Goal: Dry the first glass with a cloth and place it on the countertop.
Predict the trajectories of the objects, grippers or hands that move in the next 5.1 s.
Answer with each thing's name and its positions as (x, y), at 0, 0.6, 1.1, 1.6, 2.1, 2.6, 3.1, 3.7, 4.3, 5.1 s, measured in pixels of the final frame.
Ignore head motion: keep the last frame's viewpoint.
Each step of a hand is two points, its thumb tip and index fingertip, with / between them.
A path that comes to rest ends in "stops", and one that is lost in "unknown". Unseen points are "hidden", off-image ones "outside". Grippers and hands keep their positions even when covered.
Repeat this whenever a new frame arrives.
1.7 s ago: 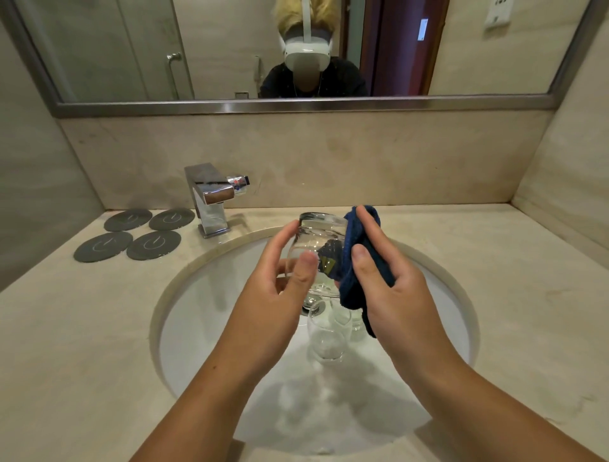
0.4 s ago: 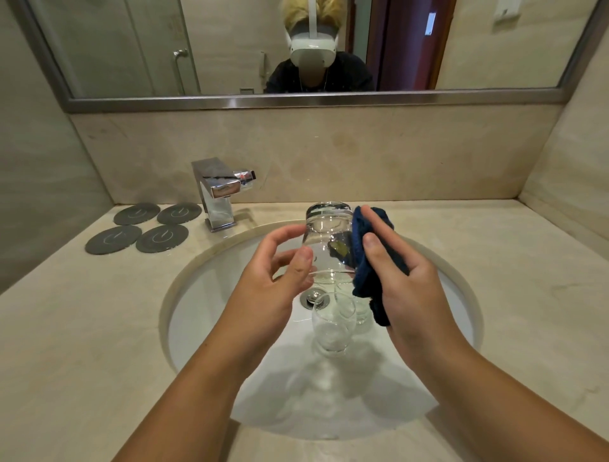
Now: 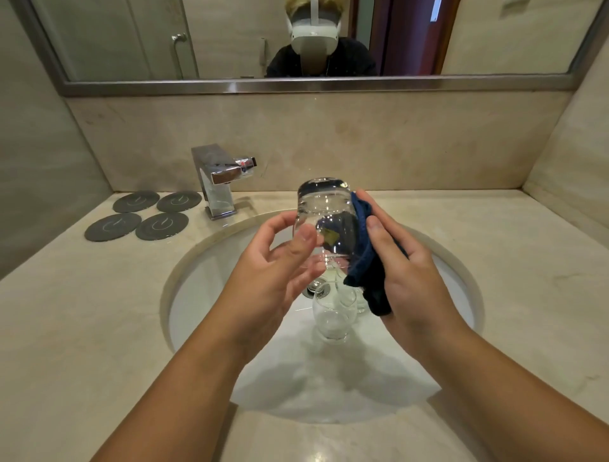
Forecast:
clear drinking glass: (325, 219) (321, 227) (327, 225) (329, 225) (323, 226) (322, 231) (333, 224) (336, 221) stops
left hand: (328, 230)/(308, 218) (324, 238)/(309, 220) (326, 231)/(310, 212) (321, 232)/(321, 221) (334, 236)/(304, 214) (335, 246)/(320, 214) (324, 237)/(314, 217) (329, 235)/(313, 212) (334, 242)/(321, 217) (332, 233)/(314, 216)
right hand: (365, 224)/(352, 194) (358, 226)/(349, 196) (362, 226)/(358, 190) (367, 224)/(356, 200) (362, 225)/(355, 192) (358, 229)/(353, 194) (370, 223)/(361, 196) (373, 220)/(363, 193) (374, 220)/(362, 194) (375, 220)/(369, 194)

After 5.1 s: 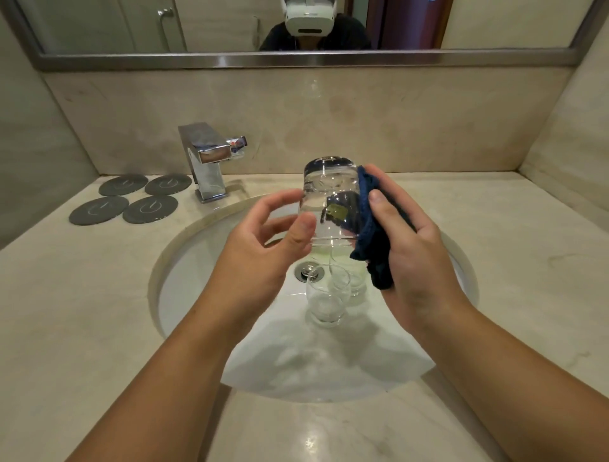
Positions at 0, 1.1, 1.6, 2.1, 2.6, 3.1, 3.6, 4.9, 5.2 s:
left hand: (324, 211)/(306, 194) (325, 221)/(312, 193) (331, 223)/(304, 190) (321, 212)/(310, 197) (324, 203)/(309, 189) (330, 221)/(305, 177) (332, 220)/(299, 186) (334, 227)/(303, 201) (322, 211)/(302, 188)
right hand: (369, 198)/(363, 171) (368, 195)/(350, 181) (364, 198)/(356, 171) (366, 196)/(358, 171) (369, 198)/(356, 176) (368, 196)/(349, 177) (365, 199)/(355, 172) stops

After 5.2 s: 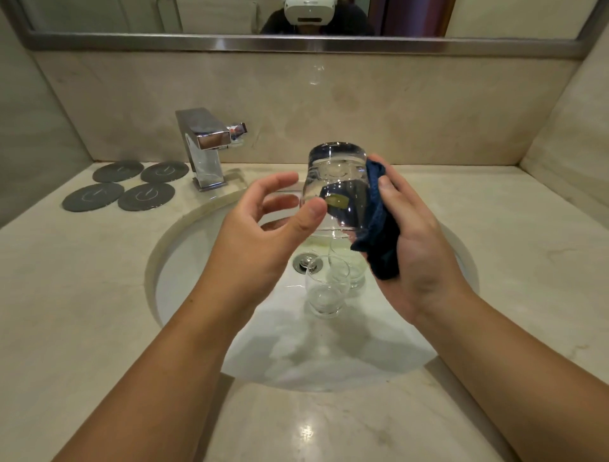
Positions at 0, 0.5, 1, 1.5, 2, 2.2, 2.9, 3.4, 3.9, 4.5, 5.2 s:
clear drinking glass: (336, 190) (336, 189) (334, 193) (331, 195) (338, 193) (328, 197) (326, 200) (337, 194) (343, 195) (333, 201) (325, 196)
dark blue cloth: (380, 223) (382, 226) (380, 222) (372, 219) (379, 220) (370, 219) (369, 223) (381, 222) (383, 223) (373, 223) (366, 228)
left hand: (325, 199)/(304, 176) (335, 206)/(319, 189) (346, 213)/(316, 188) (354, 212)/(315, 184) (336, 199)/(312, 177) (350, 212)/(312, 184) (350, 219)/(314, 175) (346, 210)/(313, 168) (337, 199)/(323, 171) (322, 208)/(320, 189) (326, 192)/(315, 185)

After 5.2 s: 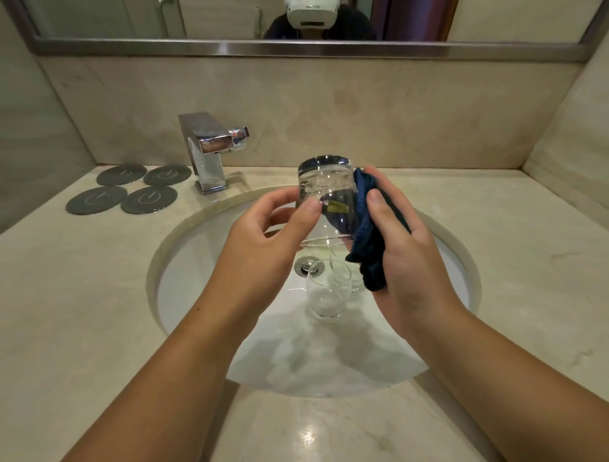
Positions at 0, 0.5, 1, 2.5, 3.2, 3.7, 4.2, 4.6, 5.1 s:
clear drinking glass: (326, 200) (334, 196) (325, 209) (290, 202) (319, 213) (331, 214) (332, 208) (330, 209) (327, 206)
dark blue cloth: (367, 232) (377, 231) (368, 226) (346, 233) (352, 270) (369, 257) (356, 255) (356, 261) (351, 262)
left hand: (327, 197)/(316, 190) (326, 202)/(312, 190) (334, 216)/(309, 207) (302, 180)/(289, 184) (327, 211)/(317, 199) (332, 233)/(310, 179) (326, 213)/(296, 180) (336, 242)/(309, 181) (344, 234)/(306, 161)
right hand: (367, 197)/(359, 170) (374, 192)/(359, 172) (365, 195)/(358, 167) (359, 234)/(323, 191) (337, 279)/(297, 225) (365, 247)/(317, 236) (325, 250)/(318, 224) (312, 261)/(305, 218) (307, 271)/(297, 223)

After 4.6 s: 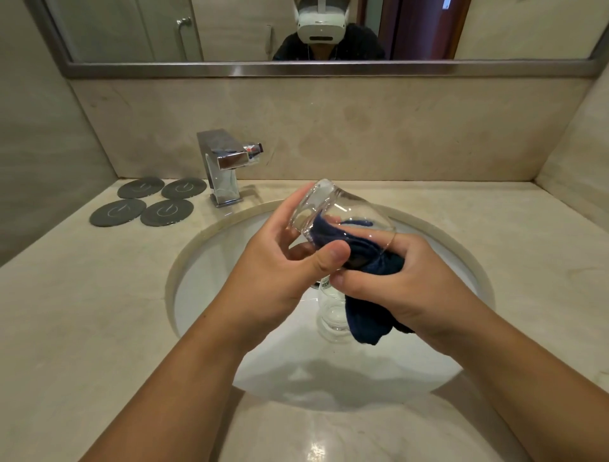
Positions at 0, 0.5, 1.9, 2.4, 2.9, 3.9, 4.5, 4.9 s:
left hand: (349, 257)/(322, 196) (357, 251)/(320, 178) (355, 250)/(308, 176) (351, 235)/(313, 190) (342, 232)/(327, 200) (350, 246)/(312, 200) (344, 230)/(318, 204) (339, 227)/(323, 201)
right hand: (326, 275)/(319, 234) (321, 285)/(312, 238) (341, 280)/(327, 247) (321, 285)/(311, 236) (330, 279)/(312, 237) (338, 283)/(321, 244) (322, 284)/(318, 246) (346, 266)/(330, 244)

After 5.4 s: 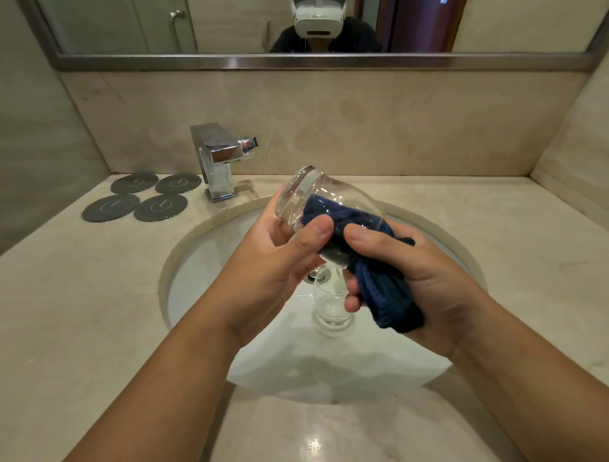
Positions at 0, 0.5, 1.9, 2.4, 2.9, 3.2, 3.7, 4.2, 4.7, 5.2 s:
dark blue cloth: (373, 267) (365, 272) (372, 269) (371, 266) (368, 265) (378, 261) (366, 274) (357, 275) (379, 258) (358, 272)
left hand: (337, 228)/(328, 204) (327, 223)/(330, 218) (335, 236)/(305, 190) (337, 247)/(312, 190) (339, 227)/(311, 178) (349, 242)/(303, 172) (356, 237)/(314, 193) (344, 231)/(326, 209) (331, 235)/(328, 205) (335, 221)/(323, 214)
right hand: (342, 234)/(323, 230) (332, 248)/(313, 230) (329, 263)/(320, 234) (343, 286)/(320, 244) (338, 291)/(316, 253) (360, 278)/(318, 242) (319, 285)/(306, 233) (313, 284)/(304, 257) (348, 237)/(324, 219) (320, 252)/(312, 232)

